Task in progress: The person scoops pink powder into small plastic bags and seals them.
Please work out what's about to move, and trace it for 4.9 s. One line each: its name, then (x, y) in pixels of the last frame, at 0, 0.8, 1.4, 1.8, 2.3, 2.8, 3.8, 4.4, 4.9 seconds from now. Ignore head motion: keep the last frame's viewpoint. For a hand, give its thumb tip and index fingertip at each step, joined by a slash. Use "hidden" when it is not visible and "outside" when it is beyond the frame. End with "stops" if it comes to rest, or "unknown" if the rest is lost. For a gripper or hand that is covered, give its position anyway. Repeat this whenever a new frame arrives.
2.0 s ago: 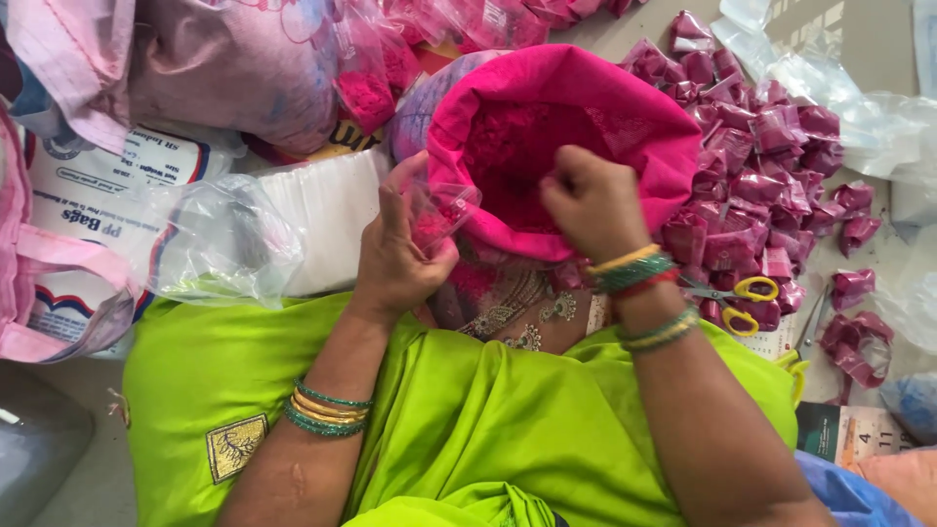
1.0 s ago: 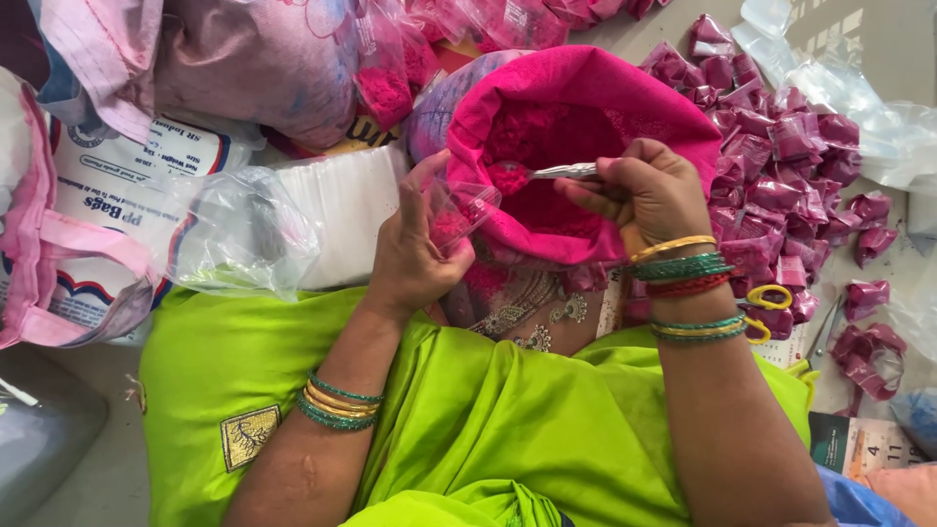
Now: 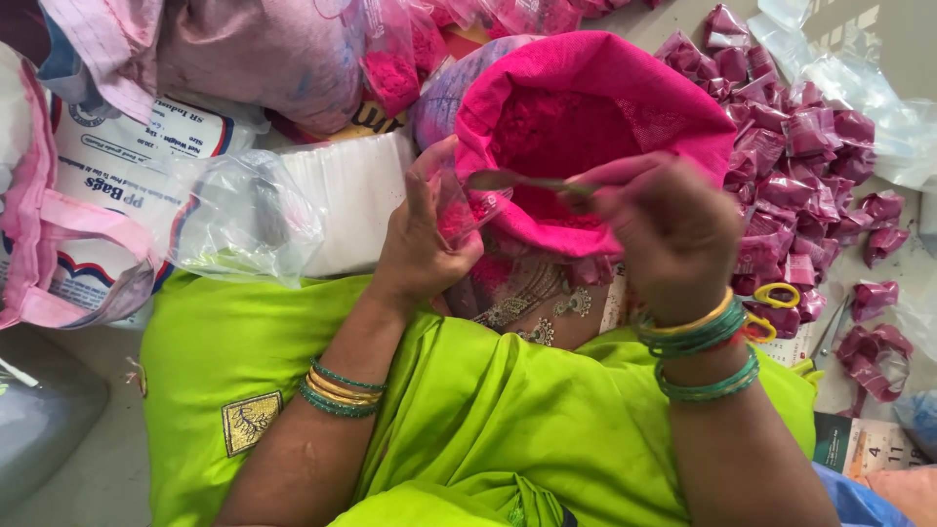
small clear plastic bag with pink powder: (463, 209) (466, 209) (468, 211) (464, 213) (466, 217) (462, 220) (489, 238) (486, 237) (512, 228)
metal spoon: (536, 183) (566, 171) (583, 164) (556, 178) hidden hidden hidden hidden hidden
left hand: (474, 226)/(402, 167) (473, 226)/(403, 163) (474, 230)/(417, 141) (478, 230)/(412, 156) (477, 235)/(437, 140) (484, 236)/(433, 153) (500, 240)/(482, 172) (513, 262)/(477, 174) (464, 212)/(498, 202)
right hand: (606, 192)/(618, 212) (558, 176)/(576, 185) (652, 149)/(668, 163) (632, 155)/(651, 167) (563, 256)/(582, 263) (593, 202)/(624, 160) (484, 266)/(481, 230) (512, 246)/(509, 227) (573, 235)/(570, 220)

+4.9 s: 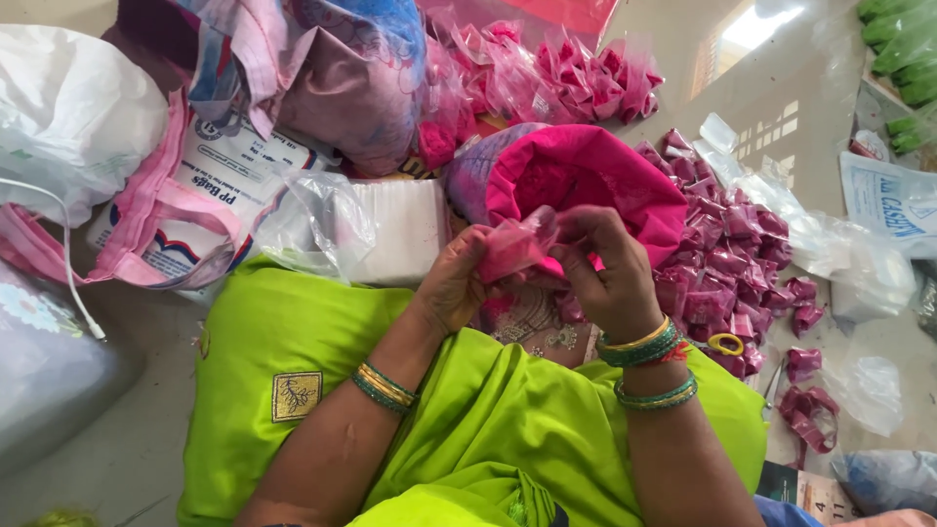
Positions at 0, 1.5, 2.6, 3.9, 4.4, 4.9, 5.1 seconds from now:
small clear plastic bag with pink powder: (517, 246) (542, 257) (520, 233) (482, 303) (477, 297) (490, 264) (516, 241)
left hand: (479, 236)/(502, 234) (485, 236)/(537, 249) (472, 239)/(510, 232) (454, 277)/(451, 285) (448, 281)/(444, 287) (481, 258)/(491, 243) (456, 228)/(472, 185)
right hand: (563, 247)/(563, 232) (591, 238)/(564, 224) (553, 250)/(549, 235) (504, 315)/(493, 293) (503, 308)/(500, 303) (515, 290)/(511, 279) (559, 262)/(547, 249)

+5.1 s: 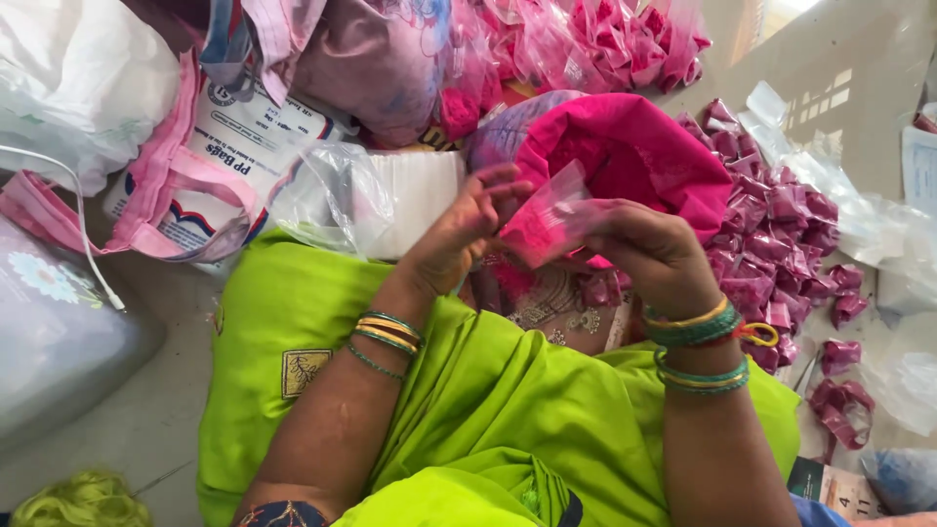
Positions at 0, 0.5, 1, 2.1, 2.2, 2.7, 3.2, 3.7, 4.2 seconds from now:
small clear plastic bag with pink powder: (548, 220) (548, 227) (470, 177) (451, 205) (458, 202) (460, 153) (470, 163) (476, 167) (492, 169)
metal spoon: hidden hidden hidden hidden hidden hidden hidden (577, 208) (628, 184)
left hand: (485, 205)/(502, 156) (496, 201)/(530, 200) (410, 150)/(472, 163) (413, 156)/(465, 174) (411, 155)/(465, 172) (396, 150)/(457, 150) (412, 158)/(455, 159) (421, 152)/(463, 159) (448, 158)/(462, 154)
right hand: (593, 244)/(582, 230) (591, 264)/(580, 236) (631, 201)/(633, 187) (588, 174)/(593, 170) (586, 179)/(586, 181) (585, 185)/(598, 176) (569, 209)/(585, 205) (613, 200)/(630, 202) (694, 191)/(704, 192)

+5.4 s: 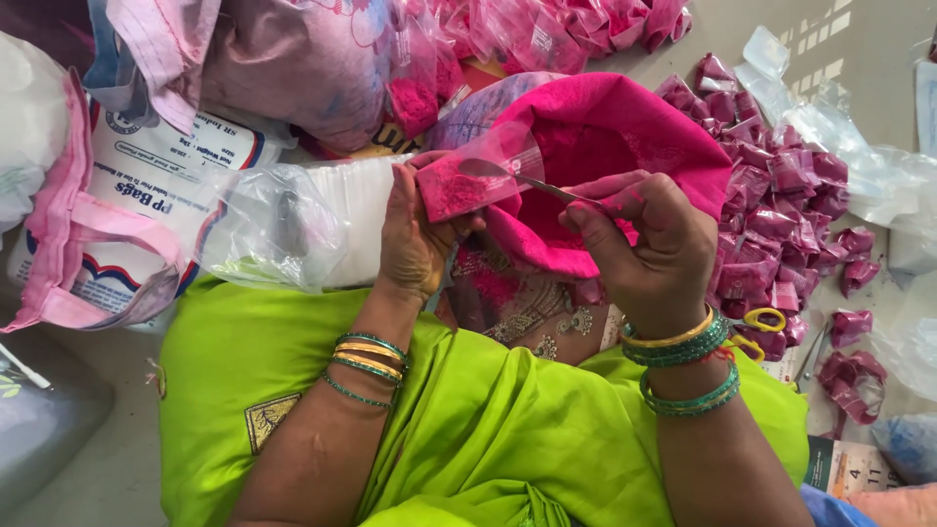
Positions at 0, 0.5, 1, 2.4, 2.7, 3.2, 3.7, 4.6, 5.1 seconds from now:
small clear plastic bag with pink powder: (471, 176) (425, 167) (457, 149) (772, 36) (737, 17) (732, 8) stops
metal spoon: (534, 183) (638, 133) hidden hidden hidden hidden hidden hidden hidden
pink-lined cloth sack of powder: (593, 170) (593, 170) (593, 170) (593, 170) (593, 170) (593, 168) (629, 192) (612, 186) (617, 189)
left hand: (388, 164)/(446, 156) (394, 168)/(449, 178) (395, 160)/(441, 149) (412, 181)/(387, 150) (423, 165)/(394, 114) (248, 192)/(243, 189) (298, 216)/(306, 209) (283, 211)/(279, 207) (272, 200)/(266, 202)
right hand: (577, 205)/(590, 197) (713, 156)/(743, 167) (598, 237)/(617, 181) (806, 4)/(805, 5) (758, 8)/(763, 4) (715, 161)/(710, 159) (771, 207)/(768, 203) (762, 199)/(760, 198) (771, 203)/(767, 201)

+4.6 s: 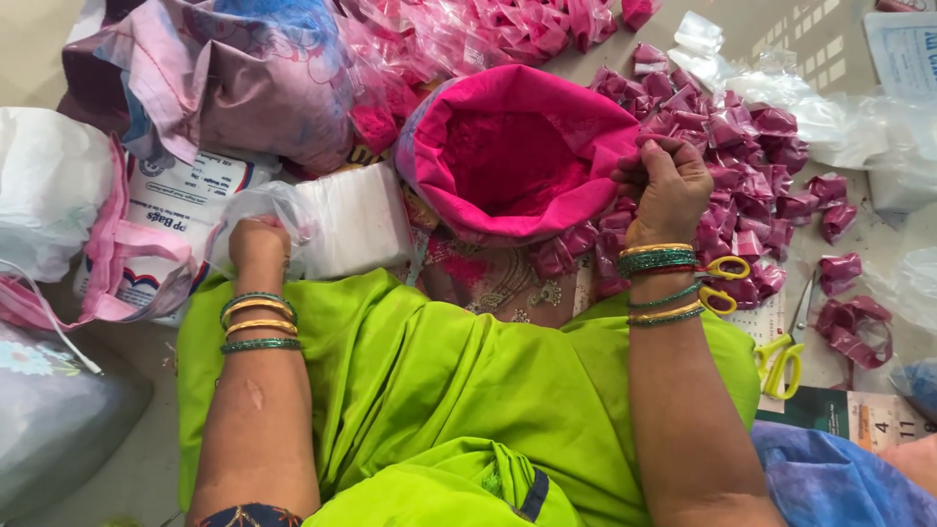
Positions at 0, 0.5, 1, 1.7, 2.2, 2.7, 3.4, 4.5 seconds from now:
small clear printed plastic bag: hidden hidden (265, 191) (450, 247) (478, 197) (451, 202) (450, 245) (468, 280)
pink-lined cloth sack of powder: (520, 152) (524, 155) (520, 150) (497, 128) stops
left hand: (291, 235)/(288, 233) (284, 229)/(280, 233) (265, 193)/(253, 203) (452, 221)/(449, 227) (433, 209)/(436, 213) (446, 229)/(452, 237) (450, 223)/(436, 244) (480, 244)/(458, 263)
right hand: (652, 141)/(650, 140) (658, 141)/(653, 140) (654, 139)/(651, 136) (492, 204)/(491, 195) (533, 179)/(537, 175) (461, 248)/(456, 229) (465, 262)/(458, 247) (483, 302)/(483, 278)

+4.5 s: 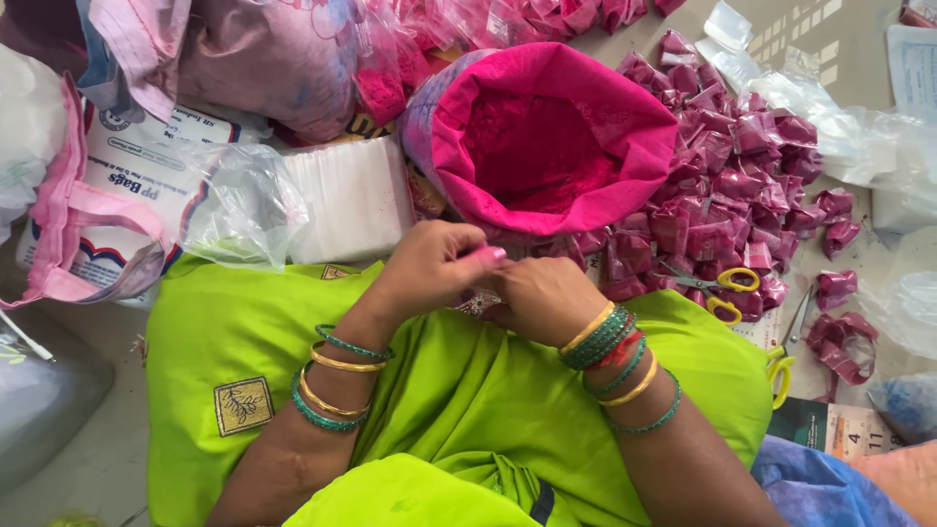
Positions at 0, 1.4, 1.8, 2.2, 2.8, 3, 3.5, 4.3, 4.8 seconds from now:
small clear printed plastic bag: (480, 290) (444, 203) (423, 185) (424, 186) (436, 190) stops
pink-lined cloth sack of powder: (545, 138) (534, 149) (541, 158) (540, 156) (531, 148) stops
left hand: (499, 255)/(473, 272) (456, 236)/(443, 149) (440, 219)/(413, 134) (442, 216)/(417, 136) (452, 219)/(428, 142) (452, 220)/(426, 144) (444, 222)/(424, 144) (450, 224)/(432, 146) (451, 226)/(431, 146)
right hand: (494, 313)/(493, 285) (586, 186)/(586, 174) (566, 197)/(585, 186) (541, 197)/(561, 179) (592, 147)/(618, 152) (604, 153)/(630, 160) (609, 181)/(623, 181) (614, 157)/(633, 164) (566, 168)/(584, 169)

